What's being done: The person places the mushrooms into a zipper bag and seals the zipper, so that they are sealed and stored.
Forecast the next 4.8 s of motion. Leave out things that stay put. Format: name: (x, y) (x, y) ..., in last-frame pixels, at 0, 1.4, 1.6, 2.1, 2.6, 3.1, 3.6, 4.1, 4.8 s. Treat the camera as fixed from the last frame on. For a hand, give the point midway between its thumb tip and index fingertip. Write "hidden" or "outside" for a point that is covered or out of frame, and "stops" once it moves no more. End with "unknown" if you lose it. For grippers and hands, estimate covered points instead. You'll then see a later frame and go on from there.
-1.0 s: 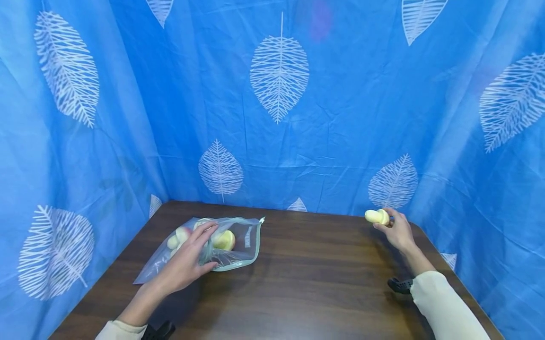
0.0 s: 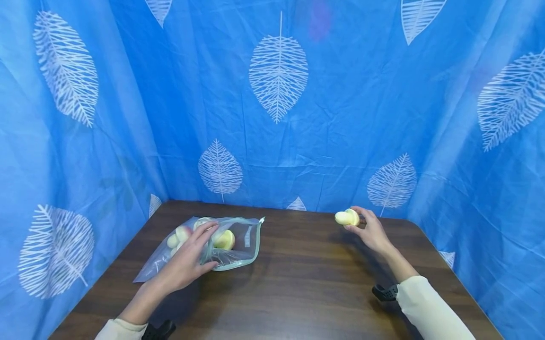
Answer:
pale yellow mushroom: (347, 218) (299, 223) (294, 224) (281, 227) (269, 229) (252, 232) (243, 236) (236, 238) (235, 236)
left hand: (220, 246) (220, 246) (220, 246) (220, 246) (220, 245) (220, 242) (219, 236) (219, 234) (216, 228)
right hand: (351, 219) (302, 224) (296, 225) (283, 228) (270, 230) (253, 234) (248, 234) (251, 235) (272, 232)

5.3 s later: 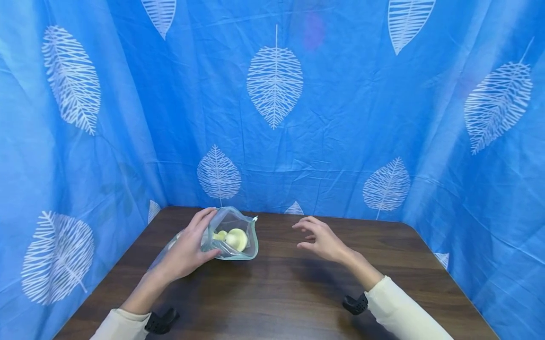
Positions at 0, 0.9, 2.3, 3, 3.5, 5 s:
pale yellow mushroom: (237, 240) (249, 251) (247, 255) stops
clear zipper bag with green seal: (209, 240) (210, 254) (215, 264) stops
left hand: (220, 231) (253, 254) (265, 283) (266, 293) (269, 297) (269, 228)
right hand: (297, 238) (318, 247) (321, 253) (315, 258) (300, 254) (273, 245)

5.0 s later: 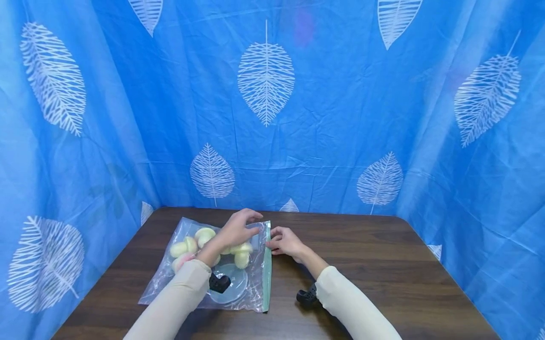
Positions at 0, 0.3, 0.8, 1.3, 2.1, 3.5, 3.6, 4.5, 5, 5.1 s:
right hand: (268, 242) (268, 242) (269, 243) (268, 243) (266, 228) (267, 237) (267, 238) (267, 245) (267, 248) (267, 249)

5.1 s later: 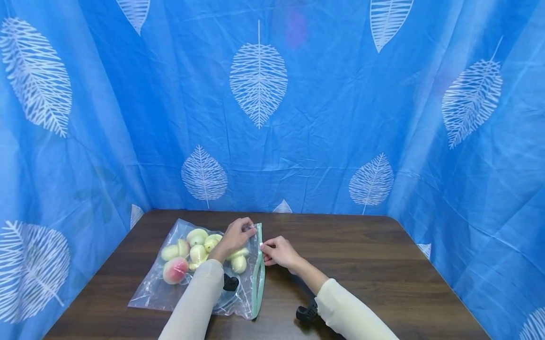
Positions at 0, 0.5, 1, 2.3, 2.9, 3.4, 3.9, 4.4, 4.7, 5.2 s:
right hand: (260, 251) (260, 255) (260, 260) (260, 276) (260, 283) (261, 287) (261, 293) (261, 300) (262, 304) (263, 311)

